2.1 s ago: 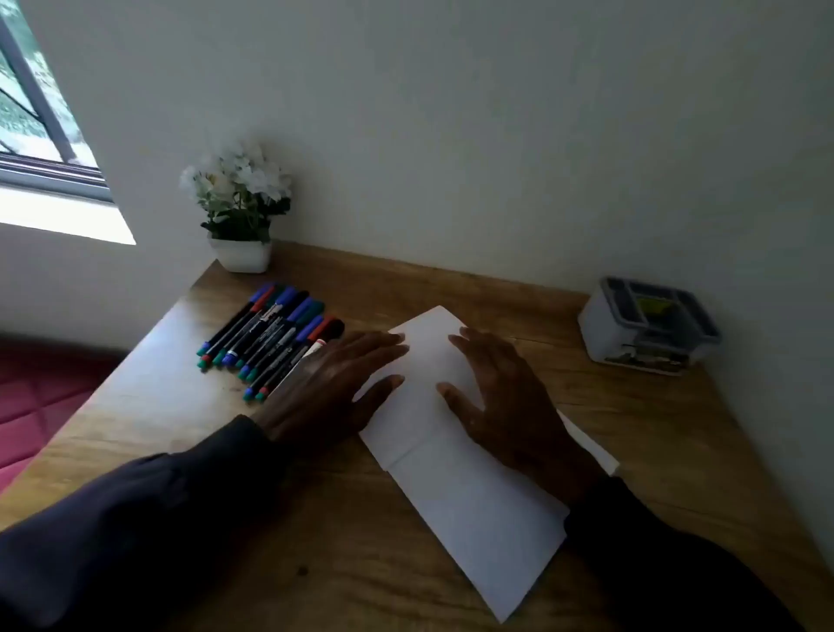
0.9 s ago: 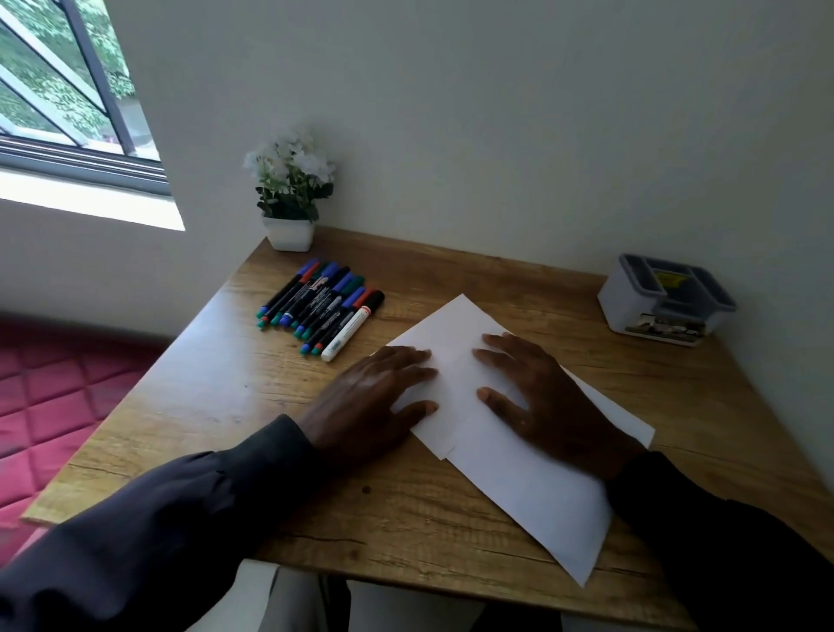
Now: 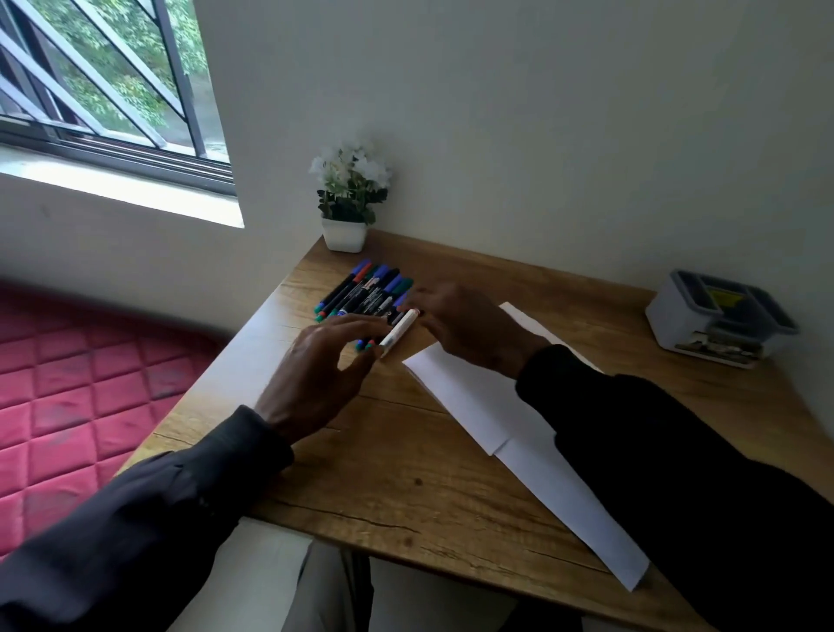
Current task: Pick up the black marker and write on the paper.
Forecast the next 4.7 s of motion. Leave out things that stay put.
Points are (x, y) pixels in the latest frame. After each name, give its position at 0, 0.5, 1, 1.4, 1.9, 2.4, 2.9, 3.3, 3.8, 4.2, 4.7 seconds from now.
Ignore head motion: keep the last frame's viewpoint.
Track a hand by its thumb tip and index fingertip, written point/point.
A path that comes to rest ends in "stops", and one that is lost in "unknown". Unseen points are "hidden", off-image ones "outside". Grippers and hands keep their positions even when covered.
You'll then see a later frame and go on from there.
white-barreled black marker: (403, 326) (428, 323) (522, 295) (536, 311) (617, 290) (564, 343) (551, 341) (504, 365) stops
black marker cap: (436, 300) (450, 298) (464, 295) (476, 311) (423, 303) (447, 324) (450, 341) stops
left hand: (380, 353)/(393, 321) (362, 333)/(374, 302) (480, 305)/(485, 292) (483, 317)/(491, 303) (442, 308)/(447, 304) (459, 339)/(468, 329) (457, 350)/(469, 339) stops
right hand: (424, 321)/(401, 306) (446, 313)/(422, 312) (515, 284)/(520, 289) (519, 294)/(497, 311) (586, 275)/(547, 288) (537, 330)/(521, 331) (512, 349)/(502, 339) (460, 364)/(454, 358) (460, 367)/(460, 369) (449, 368)/(452, 368) (442, 363)/(456, 371)

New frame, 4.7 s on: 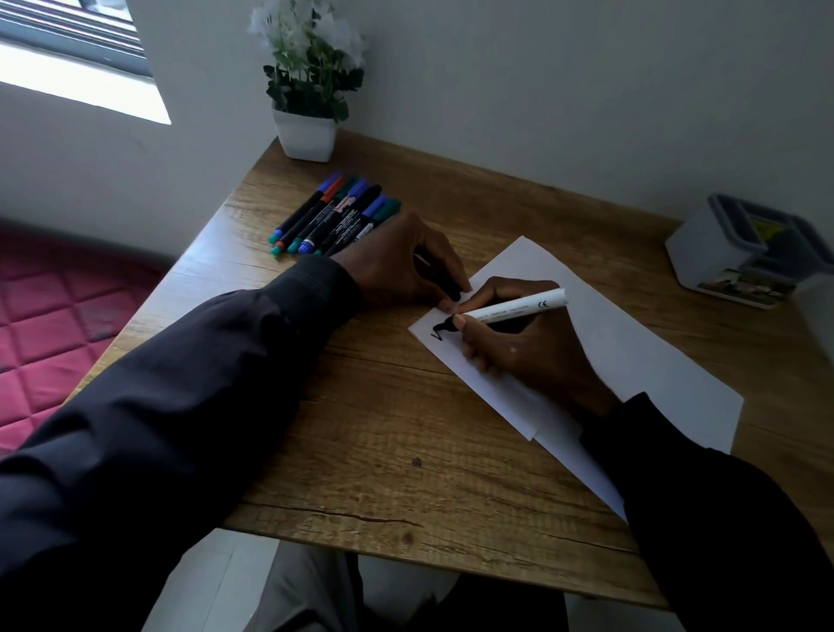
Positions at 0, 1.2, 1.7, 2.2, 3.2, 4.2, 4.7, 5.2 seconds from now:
white-barreled black marker: (503, 311) (506, 309) (514, 307) (515, 307) (520, 302) (522, 299) (522, 298) (536, 293)
right hand: (444, 315)/(458, 322) (459, 317)/(464, 326) (465, 309)/(473, 322) (462, 309)/(473, 321) (469, 297)/(476, 308) (470, 297)/(481, 310) (471, 297)/(472, 312) (482, 294)/(486, 318)

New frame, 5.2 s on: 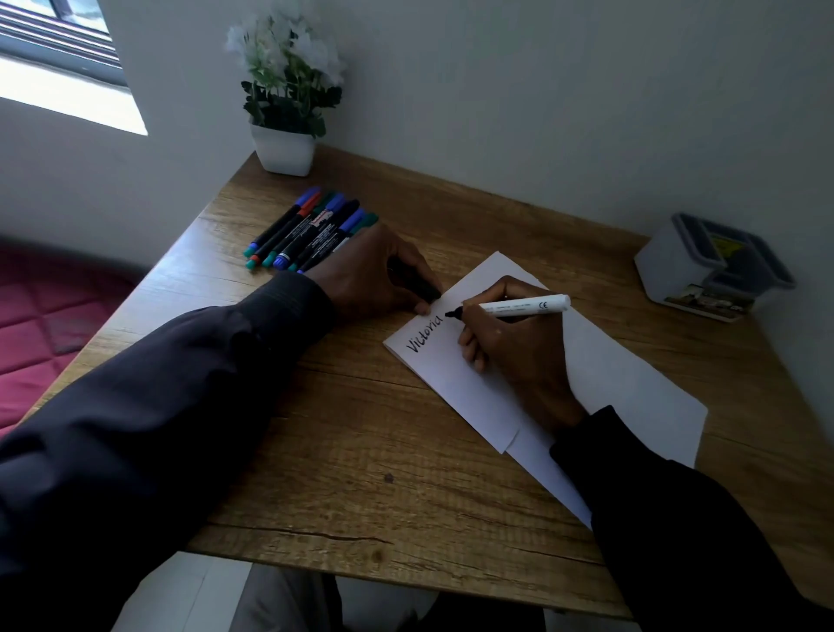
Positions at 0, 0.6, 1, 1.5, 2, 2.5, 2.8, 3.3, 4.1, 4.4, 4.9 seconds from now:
white-barreled black marker: (509, 308) (499, 308) (527, 297) (570, 271) (565, 272) (577, 266) (585, 270) (573, 259) (716, 210) (781, 191) (712, 226)
black marker cap: (414, 281) (414, 282) (416, 281) (433, 255) (459, 257) (487, 257) (495, 258) (503, 233) (736, 158) (825, 146) (712, 194)
left hand: (425, 302)/(444, 288) (423, 302)/(442, 286) (424, 300)/(442, 285) (438, 272)/(452, 259) (456, 277)/(465, 257) (475, 264)/(481, 251) (487, 266)/(493, 251) (503, 244)/(505, 228) (538, 225)/(535, 224) (538, 228)/(534, 227) (533, 229)/(538, 221)
right hand: (458, 308)/(461, 332) (452, 309)/(458, 332) (483, 290)/(478, 297) (521, 265)/(505, 265) (529, 261)/(510, 265) (535, 252)/(520, 256) (537, 254)/(526, 260) (564, 251)/(566, 257) (690, 202)/(681, 214) (762, 178)/(762, 188) (694, 212)/(698, 223)

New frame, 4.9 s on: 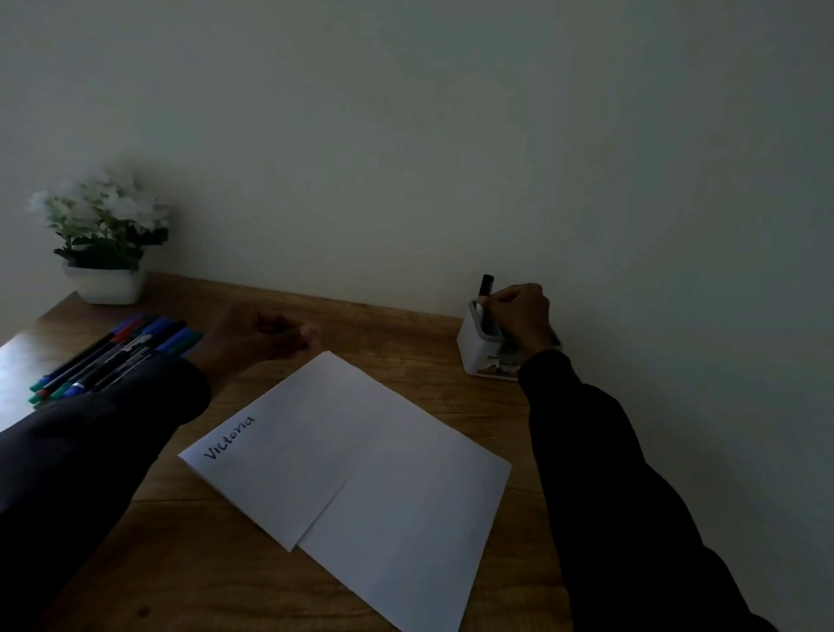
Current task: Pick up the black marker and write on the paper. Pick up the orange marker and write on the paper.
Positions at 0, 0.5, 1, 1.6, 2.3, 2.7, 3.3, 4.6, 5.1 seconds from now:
thin orange marker with black barrel: hidden hidden hidden (116, 400) (169, 401) (252, 313) (298, 368) (304, 389) (287, 387)
orange marker cap: hidden hidden hidden (187, 360) (255, 357) (291, 356) (266, 367) (252, 381) (256, 381)
left hand: (311, 333)/(320, 325) (287, 336)/(294, 329) (229, 339)/(236, 333) (64, 384)/(84, 374) (96, 376)/(113, 368) (149, 360)/(166, 359) (248, 376)/(263, 357) (249, 389)/(260, 373) (254, 390)/(258, 376)
right hand: (481, 300)/(488, 307) (486, 296)/(492, 304) (444, 302)/(442, 302) (235, 368)/(232, 362) (213, 379)/(204, 370) (281, 334)/(276, 322) (287, 341)/(286, 366) (288, 394)/(284, 397) (273, 393)/(279, 400)

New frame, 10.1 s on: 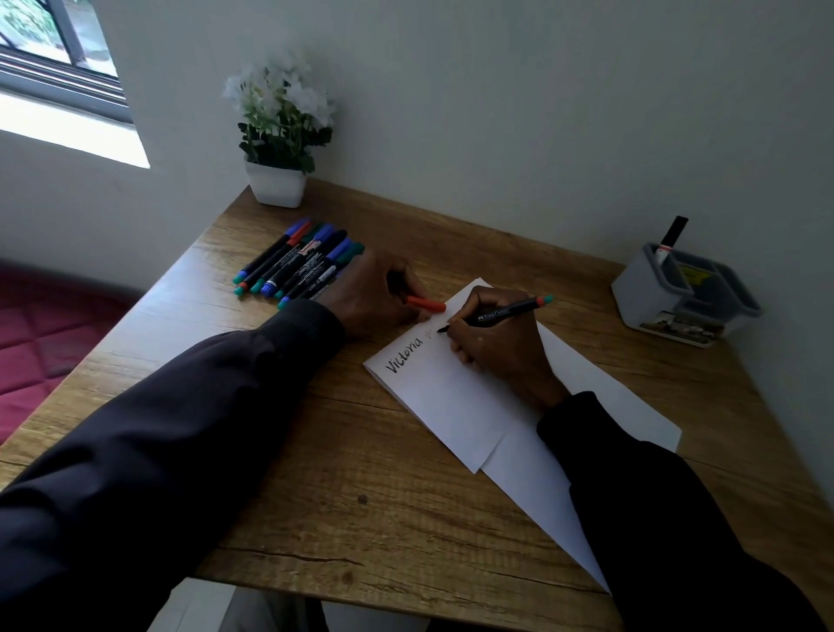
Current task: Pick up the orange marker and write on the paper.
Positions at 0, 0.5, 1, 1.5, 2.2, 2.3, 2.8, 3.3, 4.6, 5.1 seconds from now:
thin orange marker with black barrel: (496, 314) (495, 313) (497, 311) (503, 304) (499, 304) (498, 305) (498, 301) (499, 303) (504, 302) (517, 297)
right hand: (449, 319)/(455, 327) (451, 313)/(454, 320) (453, 314)/(454, 321) (456, 310)/(457, 309) (455, 311)/(456, 314) (455, 310)/(456, 315) (455, 307)/(456, 311) (456, 310)/(457, 316) (460, 305)/(463, 313) (474, 300)/(473, 307)

